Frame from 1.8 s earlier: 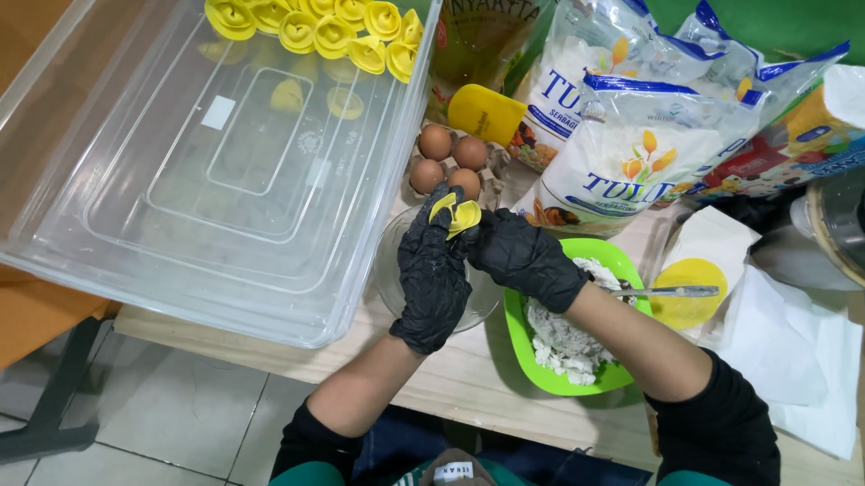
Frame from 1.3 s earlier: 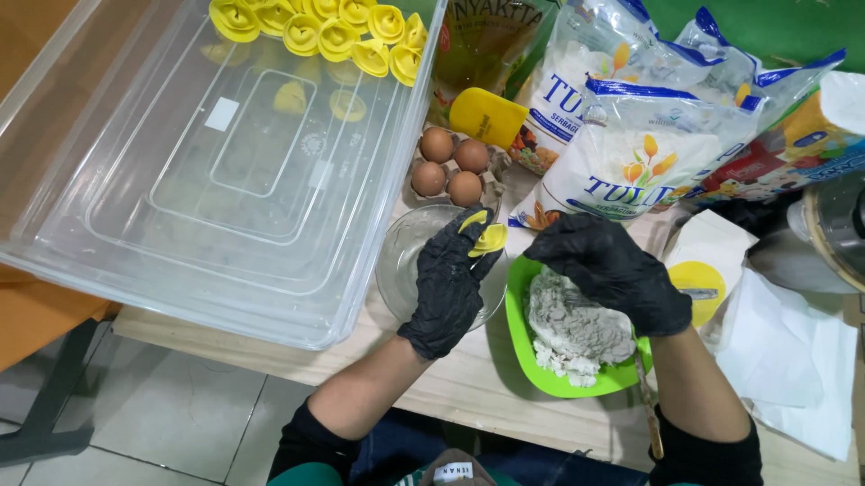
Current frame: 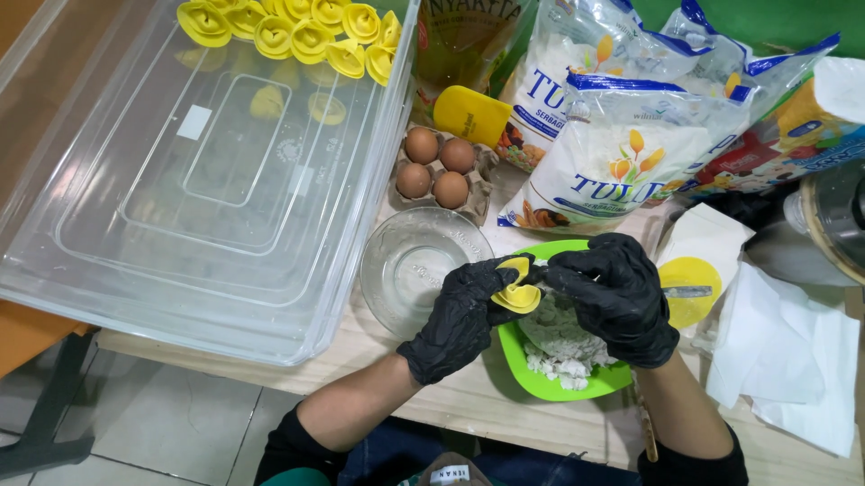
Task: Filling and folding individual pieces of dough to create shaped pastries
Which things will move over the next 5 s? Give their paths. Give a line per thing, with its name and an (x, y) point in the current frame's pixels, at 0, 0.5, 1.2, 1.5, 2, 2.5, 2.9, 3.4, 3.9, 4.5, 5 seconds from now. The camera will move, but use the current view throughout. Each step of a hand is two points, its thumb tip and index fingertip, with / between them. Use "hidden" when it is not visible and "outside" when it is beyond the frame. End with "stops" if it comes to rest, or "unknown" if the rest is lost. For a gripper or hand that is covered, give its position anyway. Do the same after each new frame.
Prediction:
folded yellow dumpling: (515, 289) (521, 296) (522, 278) (528, 282) (528, 282) (528, 290) (537, 287) (525, 287) (526, 288) (529, 290) (534, 288)
left hand: (526, 267)/(527, 257) (531, 272)/(531, 260) (513, 270)/(508, 244) (519, 277)/(519, 257) (532, 284)/(531, 266) (522, 296)/(525, 276) (547, 298)/(536, 247) (538, 288)/(530, 257) (538, 289)/(533, 261) (545, 294)/(537, 268) (544, 284)/(537, 258)
right hand: (548, 282)/(540, 268) (552, 276)/(538, 275) (539, 289)/(551, 249) (540, 278)/(547, 257) (544, 280)/(548, 267) (533, 281)/(533, 266) (543, 280)/(557, 244) (532, 284)/(537, 274) (537, 281)/(544, 273) (534, 284)/(542, 257) (548, 275)/(550, 241)

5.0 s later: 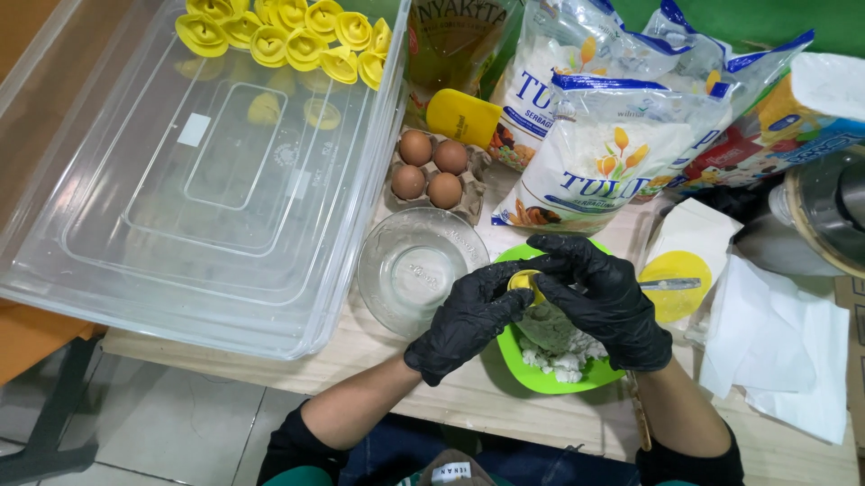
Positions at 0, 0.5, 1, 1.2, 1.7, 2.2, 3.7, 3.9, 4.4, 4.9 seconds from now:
folded yellow dumpling: (526, 285) (461, 262) (229, 157) (227, 128) outside outside outside stops
left hand: (535, 281)/(529, 256) (447, 312)/(439, 226) (279, 149)/(285, 131) (271, 113)/(261, 98) outside outside (246, 57)/(262, 23) (280, 119)/(309, 78) (463, 374)/(479, 274) (564, 356)/(578, 312)
right hand: (540, 273)/(540, 239) (480, 252)/(473, 228) (270, 154)/(265, 126) (250, 118)/(245, 97) (238, 16)/outside (288, 45)/(265, 13) (313, 21)/(310, 4) (353, 46)/(374, 58) (508, 303)/(500, 282) (598, 308)/(612, 325)

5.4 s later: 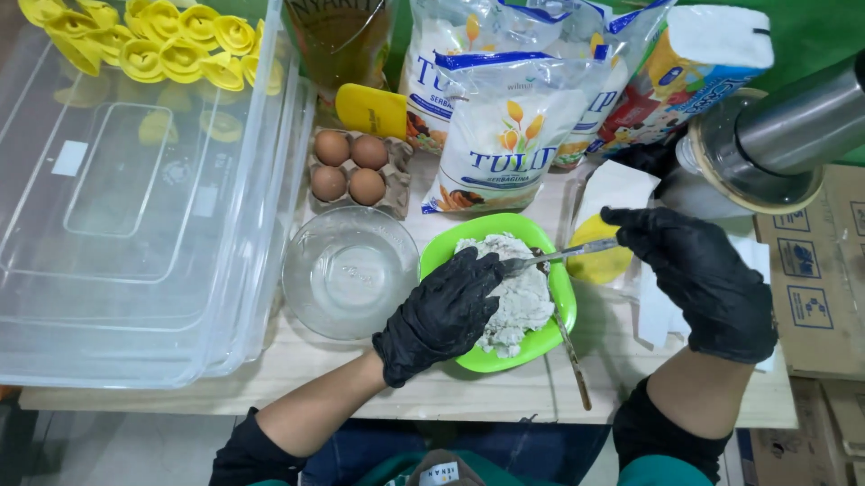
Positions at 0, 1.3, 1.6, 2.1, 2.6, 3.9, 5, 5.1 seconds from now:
metal fork: (561, 254) (556, 258) (539, 262) (518, 267) (527, 263) (577, 263) (586, 236) (576, 234)
round yellow dough wrapper: (597, 251) (676, 234) (532, 276) (450, 270) (451, 269) (445, 270) (451, 271) (453, 271)
left hand: (498, 308)/(505, 277) (470, 300)/(470, 255) (459, 285)/(450, 227) (464, 241)/(460, 234) (456, 266)/(454, 237) (441, 272)/(444, 238) (450, 245)/(451, 226) (449, 248)/(449, 229)
right hand: (624, 246)/(612, 224) (689, 239)/(695, 226) (558, 260)/(562, 236) (527, 266)/(529, 251) (544, 268)/(542, 244) (640, 278)/(622, 259) (533, 254)/(514, 243) (536, 260)/(519, 249)

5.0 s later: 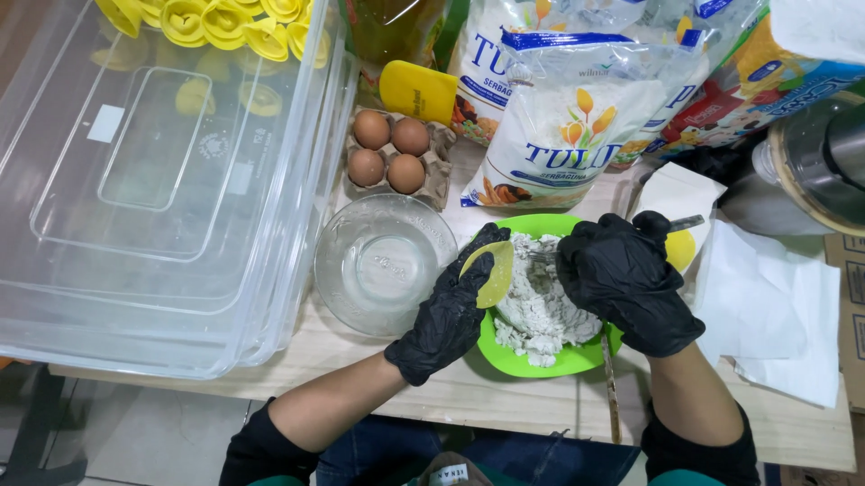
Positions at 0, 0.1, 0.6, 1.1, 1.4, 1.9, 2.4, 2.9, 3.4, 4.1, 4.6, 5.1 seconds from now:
metal fork: (635, 243) (624, 240) (627, 241) (599, 225) (615, 224) (606, 216) (602, 214) (610, 221) (602, 214) (600, 217) (574, 242) (573, 241)
small lump of white filling: hidden hidden hidden hidden hidden hidden hidden hidden hidden (536, 265) (516, 280) (506, 278)
left hand: (491, 246)/(491, 224) (490, 249)/(489, 227) (495, 272)/(491, 234) (492, 256)/(493, 233) (497, 264)/(492, 239) (489, 263)/(496, 230) (492, 242)/(489, 222) (503, 244)/(494, 233) (495, 258)/(496, 231) (488, 260)/(493, 238) (507, 286)/(491, 249) (490, 261)/(497, 256)
right hand: (576, 258)/(556, 245) (578, 265)/(560, 252) (558, 263)/(552, 250) (541, 258)/(547, 244) (539, 263)/(552, 254) (531, 265)/(553, 260) (535, 270)/(542, 253) (540, 258)/(551, 241) (529, 260)/(535, 245) (543, 251)/(550, 249) (524, 269)/(546, 264) (514, 272)/(550, 265)

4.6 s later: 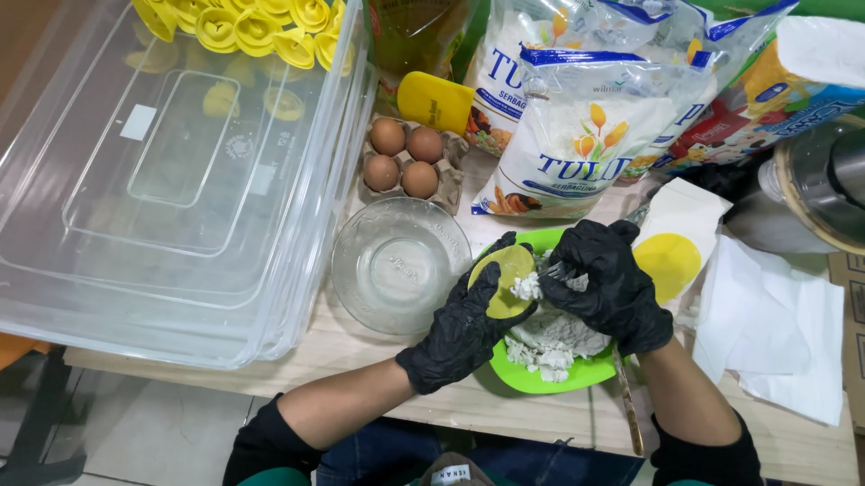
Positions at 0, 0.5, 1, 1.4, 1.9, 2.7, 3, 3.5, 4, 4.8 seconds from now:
metal fork: (584, 251) (581, 251) (587, 252) (610, 247) (650, 229) (618, 220) (606, 226) (606, 239) (596, 254) (606, 252)
round yellow dough wrapper: (503, 282) (511, 288) (509, 291) (509, 294) (507, 288) (501, 285) (501, 283) (504, 288) (506, 290) (513, 303)
small lump of white filling: (526, 286) (515, 286) (512, 287) (508, 293) (508, 287) (498, 283) (497, 280) (504, 286) (508, 286) (507, 295)
left hand: (516, 293)/(501, 257) (499, 268)/(506, 263) (533, 287)/(528, 258) (535, 294)/(529, 261) (530, 283)/(516, 250) (505, 282)/(494, 245) (503, 283)/(492, 246) (512, 285)/(503, 253) (516, 288)/(507, 250) (524, 289)/(516, 262)
right hand: (534, 276)/(556, 272) (523, 279)/(559, 274) (527, 267)/(561, 274) (517, 277)/(577, 284) (559, 237)/(595, 257) (533, 269)/(551, 264) (531, 272)/(548, 270) (564, 252)/(568, 241) (528, 277)/(553, 269) (550, 259)/(565, 265)

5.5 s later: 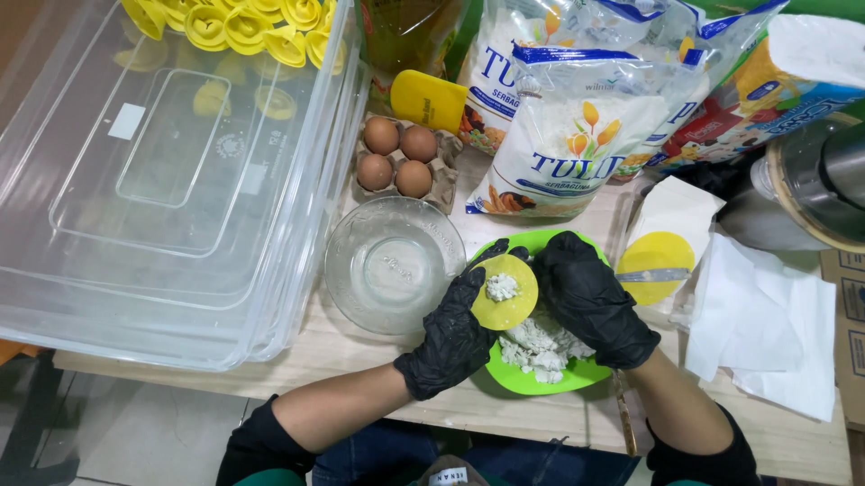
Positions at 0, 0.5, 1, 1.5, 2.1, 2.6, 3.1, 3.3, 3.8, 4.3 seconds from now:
round yellow dough wrapper: (503, 292) (493, 282) (500, 285) (496, 273) (492, 274) (490, 273) (490, 277) (489, 281) stops
small lump of white filling: (501, 288) (494, 283) (504, 289) (501, 273) (501, 269) (499, 277) hidden hidden hidden hidden
left hand: (492, 256)/(504, 245) (472, 247)/(500, 240) (499, 277)/(511, 253) (494, 264)/(490, 243) (490, 254)/(491, 235) (500, 261)/(502, 236) (495, 262)/(500, 239) (517, 284)/(504, 235) (522, 294)/(506, 257) (512, 280)/(501, 250)
right hand: (538, 261)/(547, 253) (510, 306)/(490, 265) (504, 304)/(501, 275) (516, 292)/(510, 256) (509, 306)/(497, 275) (509, 289)/(502, 276) (509, 281)/(512, 256) (515, 280)/(517, 255) (504, 281)/(509, 262) (513, 276)/(516, 257)

